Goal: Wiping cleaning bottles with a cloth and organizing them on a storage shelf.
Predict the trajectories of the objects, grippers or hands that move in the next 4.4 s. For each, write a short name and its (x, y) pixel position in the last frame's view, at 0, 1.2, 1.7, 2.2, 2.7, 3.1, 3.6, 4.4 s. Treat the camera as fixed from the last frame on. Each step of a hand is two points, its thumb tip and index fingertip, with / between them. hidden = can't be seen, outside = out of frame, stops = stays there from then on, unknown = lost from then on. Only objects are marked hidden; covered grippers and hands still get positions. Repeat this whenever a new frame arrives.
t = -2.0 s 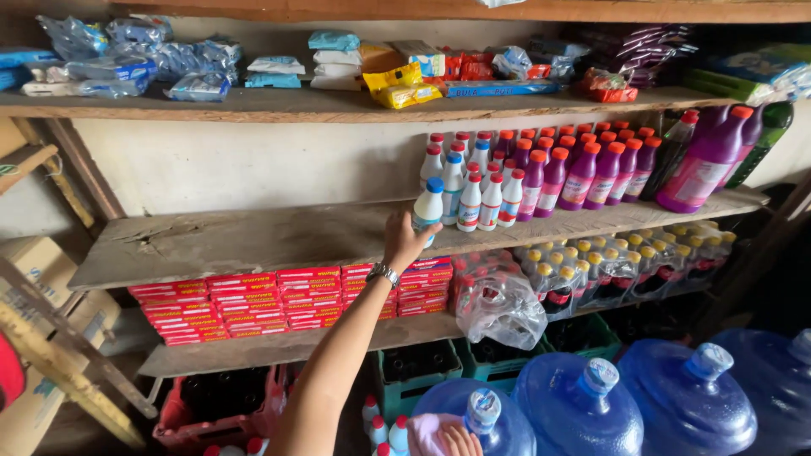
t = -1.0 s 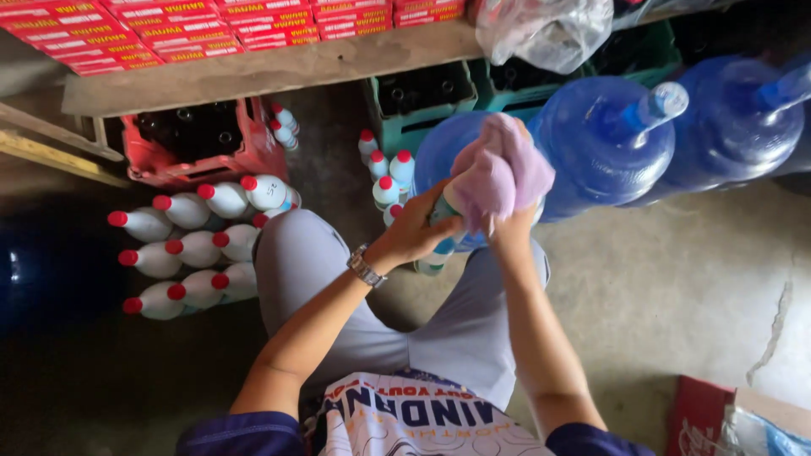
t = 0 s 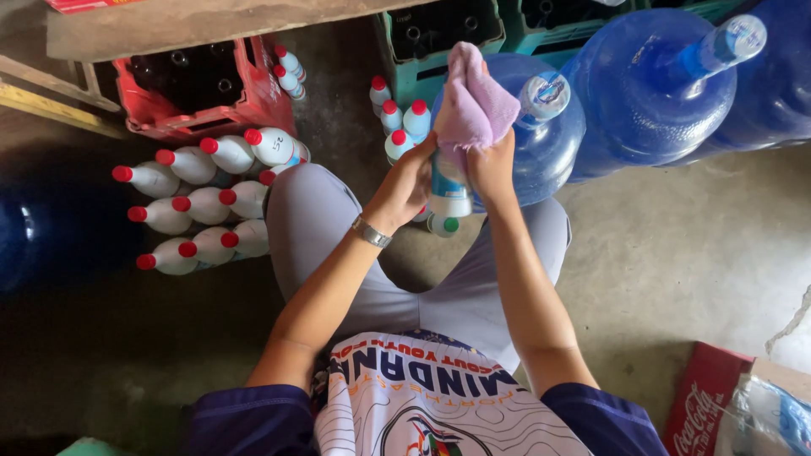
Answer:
white bottle with blue cap: (451, 171) (451, 183) (438, 196) (411, 115) (440, 167) (450, 127) (447, 122) (465, 162)
lilac cloth: (473, 104) (478, 106) (459, 144) (430, 201) (464, 116) (466, 161) (468, 182) (493, 191)
left hand: (426, 149)/(440, 154) (436, 152)/(455, 139) (413, 142)/(429, 153) (382, 134)/(397, 113) (422, 157)/(439, 146) (428, 154)/(437, 140) (444, 137)/(450, 128) (479, 186)/(448, 132)
right hand: (462, 124)/(467, 95) (469, 130)/(470, 105) (442, 157)/(460, 124) (416, 198)/(442, 154) (464, 130)/(461, 111) (445, 175)/(470, 125) (453, 191)/(470, 156) (492, 178)/(477, 162)

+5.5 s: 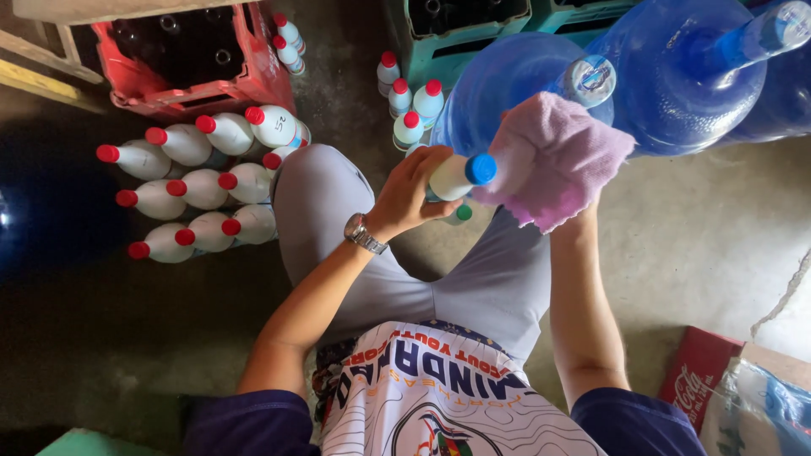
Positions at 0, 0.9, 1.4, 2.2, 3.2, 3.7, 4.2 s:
white bottle with blue cap: (454, 177) (481, 168) (490, 145) (485, 182) (452, 125) (358, 84) (356, 92)
lilac cloth: (555, 158) (527, 138) (514, 136) (499, 134) (487, 124) (553, 132) (560, 181)
left hand: (461, 206)/(450, 154) (476, 201)/(479, 187) (492, 198)/(467, 160) (449, 189)/(495, 218) (479, 158)/(440, 94) (390, 105)/(359, 73) (364, 104)/(345, 82)
right hand: (517, 148)/(524, 136) (519, 143)/(496, 127) (487, 166)/(485, 132) (522, 147)/(489, 118) (470, 125)/(464, 110) (533, 126)/(556, 95) (544, 164)/(551, 151)

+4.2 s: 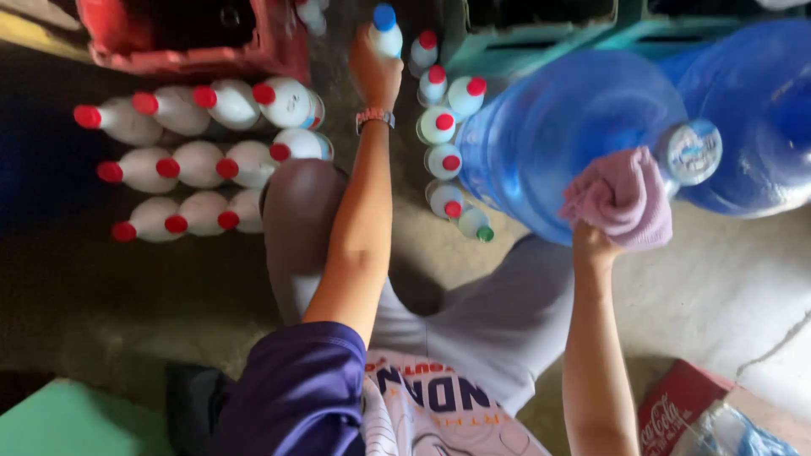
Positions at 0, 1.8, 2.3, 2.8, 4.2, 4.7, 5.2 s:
white bottle with blue cap: (385, 37) hidden hidden hidden (587, 61) stops
white bottle with blue cap: hidden hidden hidden hidden (794, 152) (729, 213) (706, 100)
lilac cloth: (618, 198) (606, 204) hidden hidden outside (799, 141) outside
right hand: (605, 175)/(615, 161) (555, 224)/(582, 199) unknown

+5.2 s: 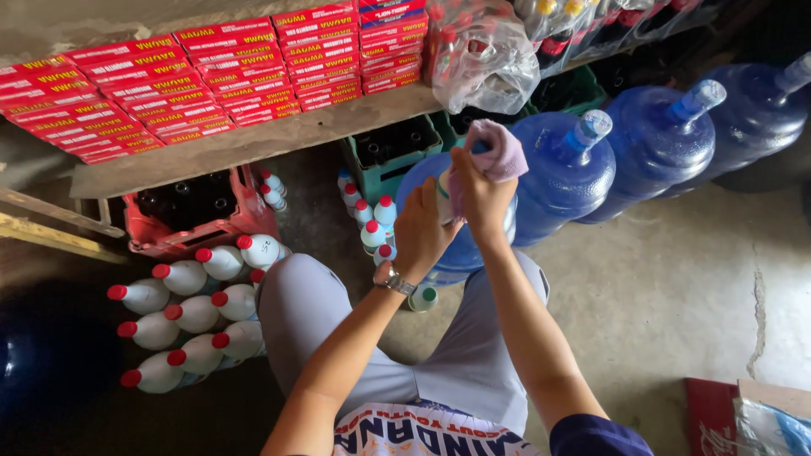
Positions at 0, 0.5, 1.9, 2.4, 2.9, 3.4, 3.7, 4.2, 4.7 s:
white bottle with blue cap: (454, 184) (456, 222) (436, 185) (434, 177) (443, 177) (444, 214) (508, 258) (537, 257) (458, 194)
lilac cloth: (494, 155) (505, 160) (486, 176) (461, 199) (441, 225) (444, 246) (488, 297) (532, 285) (497, 219)
left hand: (465, 217)/(436, 179) (462, 245)/(465, 224) (449, 222)/(421, 171) (429, 217)/(410, 175) (412, 194)/(417, 168) (457, 210)/(447, 210) (503, 222)/(492, 230) (558, 234)/(554, 229) (469, 162)/(458, 171)
right hand: (456, 151)/(475, 130) (462, 158)/(470, 143) (481, 198)/(472, 167) (446, 217)/(437, 183) (425, 229)/(426, 202) (422, 265)/(438, 205) (474, 299)/(478, 232) (548, 291)/(585, 247) (454, 230)/(480, 190)

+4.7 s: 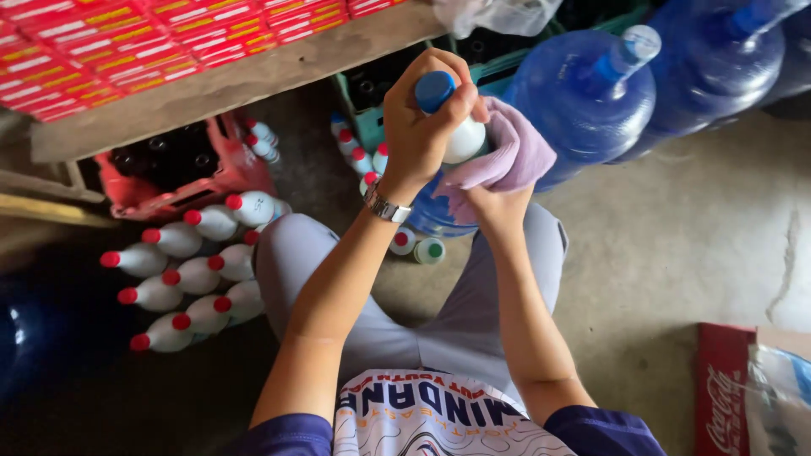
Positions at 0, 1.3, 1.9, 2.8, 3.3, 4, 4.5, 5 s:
white bottle with blue cap: (456, 129) (319, 143) (311, 157) hidden hidden hidden hidden hidden
lilac cloth: (504, 157) (465, 173) (483, 171) (505, 209) (468, 183) hidden hidden (451, 151)
left hand: (470, 88)/(457, 100) (366, 117)/(336, 117) (315, 144)/(298, 139) (341, 123)/(339, 106) (349, 124)/(348, 125) outside outside outside
right hand: (455, 171)/(485, 123) (447, 172)/(455, 149) (465, 162)/(466, 156) (465, 204)/(467, 195) (449, 182)/(452, 162) unknown

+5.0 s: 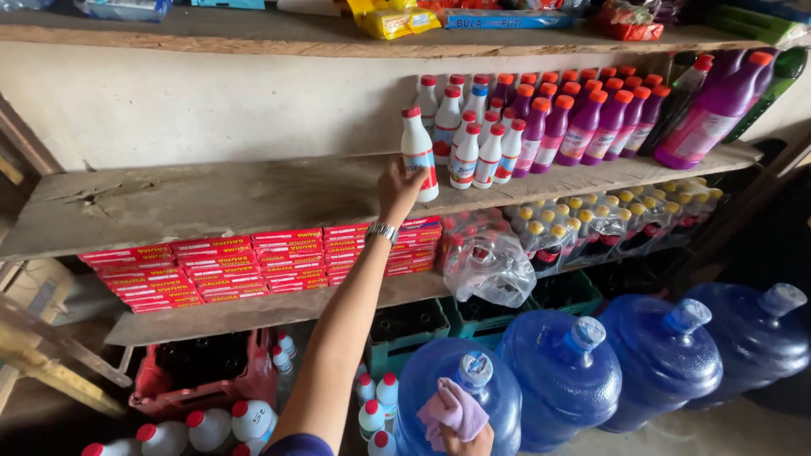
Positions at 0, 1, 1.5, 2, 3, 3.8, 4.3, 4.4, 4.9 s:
white bottle with red cap: (419, 156) (427, 353) (407, 426) (409, 452) (390, 428) (420, 371) (402, 383) (402, 384) (387, 397)
lilac cloth: (452, 410) (445, 387) (447, 379) (434, 418) (422, 376) (451, 383) (434, 390) (435, 389) (433, 411)
left hand: (427, 167)/(411, 162) (421, 381)/(421, 358) (424, 452)/(402, 420) outside outside/(386, 413) (397, 422)/(399, 402) (403, 377)/(390, 364) (420, 372)/(404, 359) (367, 357)/(388, 351)
right hand: (441, 435)/(442, 413) (414, 400)/(442, 360) (425, 367)/(428, 361) (434, 429)/(394, 420) (398, 380)/(401, 363) (439, 383)/(433, 361) (404, 402)/(413, 357) (401, 398)/(415, 361) (433, 410)/(415, 378)

